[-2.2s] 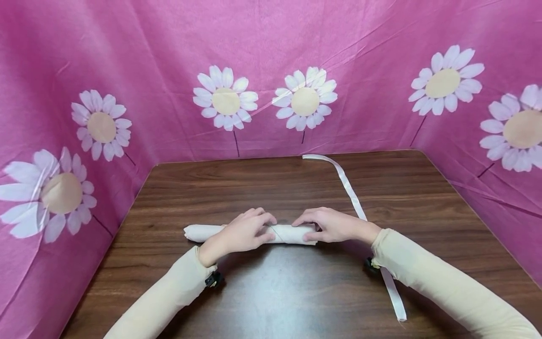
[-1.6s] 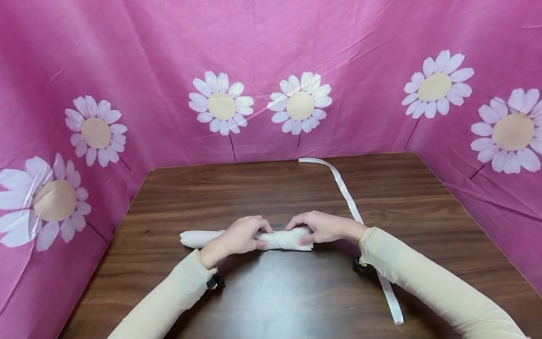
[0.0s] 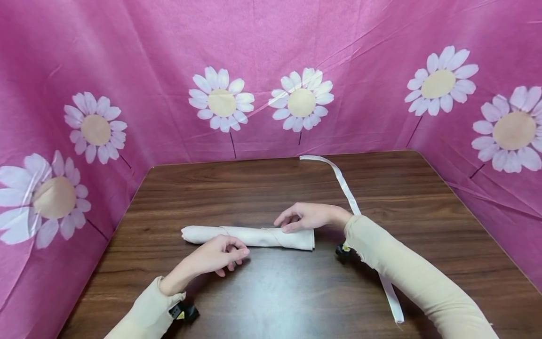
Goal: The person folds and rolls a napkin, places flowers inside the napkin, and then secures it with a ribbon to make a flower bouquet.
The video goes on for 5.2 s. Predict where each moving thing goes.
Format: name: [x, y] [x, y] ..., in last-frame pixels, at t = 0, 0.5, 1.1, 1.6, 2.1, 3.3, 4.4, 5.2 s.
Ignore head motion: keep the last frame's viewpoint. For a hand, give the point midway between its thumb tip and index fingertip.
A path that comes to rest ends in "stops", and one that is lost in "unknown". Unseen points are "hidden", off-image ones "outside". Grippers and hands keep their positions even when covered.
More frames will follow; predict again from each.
rolled white napkin: [252, 237] [263, 227] [285, 216] [285, 214] stops
white satin ribbon: [353, 203] [353, 203] [353, 203] [353, 203] [353, 203] [353, 203] [349, 201] [323, 185]
left hand: [252, 257] [261, 243] [283, 226] [284, 216] [282, 214] [246, 213] [249, 219] [256, 193]
right hand: [284, 231] [291, 231] [298, 225] [293, 209] [291, 204] [357, 191] [355, 198] [330, 179]

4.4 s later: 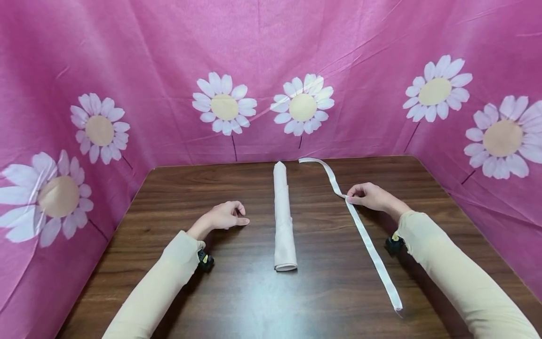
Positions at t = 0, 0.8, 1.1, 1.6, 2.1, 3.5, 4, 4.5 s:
white satin ribbon: [349, 203] [323, 187] [306, 173] [291, 160] [290, 164] [287, 176] [285, 174] [281, 170]
left hand: [250, 221] [257, 195] [267, 180] [287, 168] [286, 173] [278, 179] [269, 177] [252, 171]
right hand: [355, 201] [331, 181] [314, 169] [298, 158] [299, 164] [300, 180] [310, 176] [316, 173]

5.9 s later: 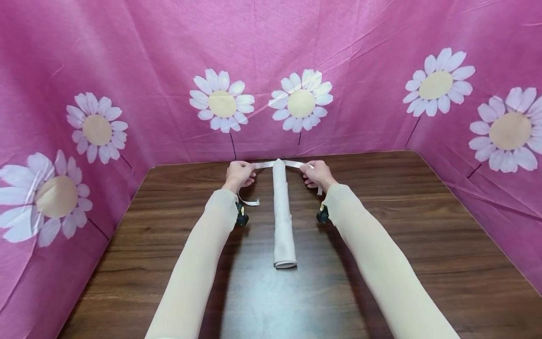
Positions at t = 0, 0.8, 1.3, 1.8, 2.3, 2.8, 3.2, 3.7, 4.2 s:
white satin ribbon: [284, 163] [285, 172] [285, 177] [286, 182] [285, 187] [282, 201] [282, 208] stops
left hand: [260, 167] [249, 184] [249, 186] [248, 188] [246, 193] [242, 207] [241, 216] [214, 213] [206, 202]
right hand: [307, 167] [315, 177] [314, 180] [317, 183] [320, 189] [324, 205] [326, 211] [345, 207] [359, 191]

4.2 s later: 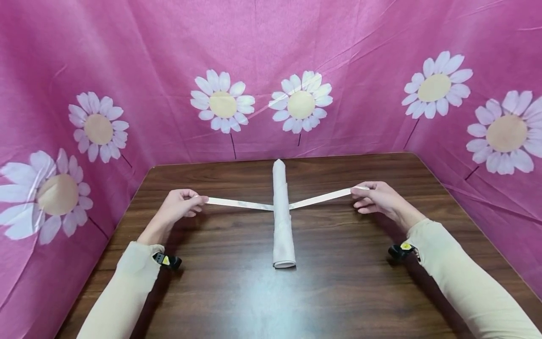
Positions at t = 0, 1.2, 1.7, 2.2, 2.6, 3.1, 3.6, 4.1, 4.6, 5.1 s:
left hand: [207, 202] [229, 185] [231, 192] [233, 191] [236, 188] [239, 186] [245, 186] [257, 192] [266, 187] [274, 186]
right hand: [358, 192] [333, 185] [323, 190] [321, 189] [323, 187] [320, 187] [317, 185] [308, 181] [298, 181] [289, 183]

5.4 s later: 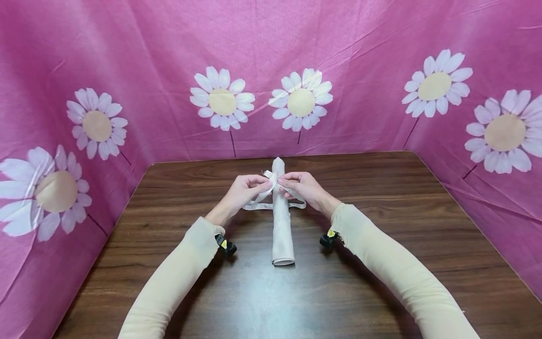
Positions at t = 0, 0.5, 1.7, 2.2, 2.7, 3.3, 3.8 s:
left hand: [276, 184] [275, 187] [268, 177] [267, 178] [268, 178] [273, 181] [276, 183]
right hand: [284, 182] [282, 185] [285, 176] [281, 180] [281, 176] [279, 172] [281, 177]

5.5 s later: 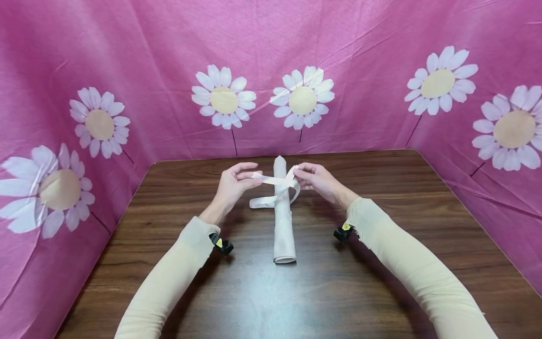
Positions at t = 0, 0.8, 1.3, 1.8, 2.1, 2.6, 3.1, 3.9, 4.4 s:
left hand: [264, 173] [255, 200] [262, 217] [259, 222] [252, 220] [252, 226] [256, 231] [277, 207] [276, 217]
right hand: [299, 173] [308, 176] [319, 184] [322, 180] [326, 176] [336, 177] stops

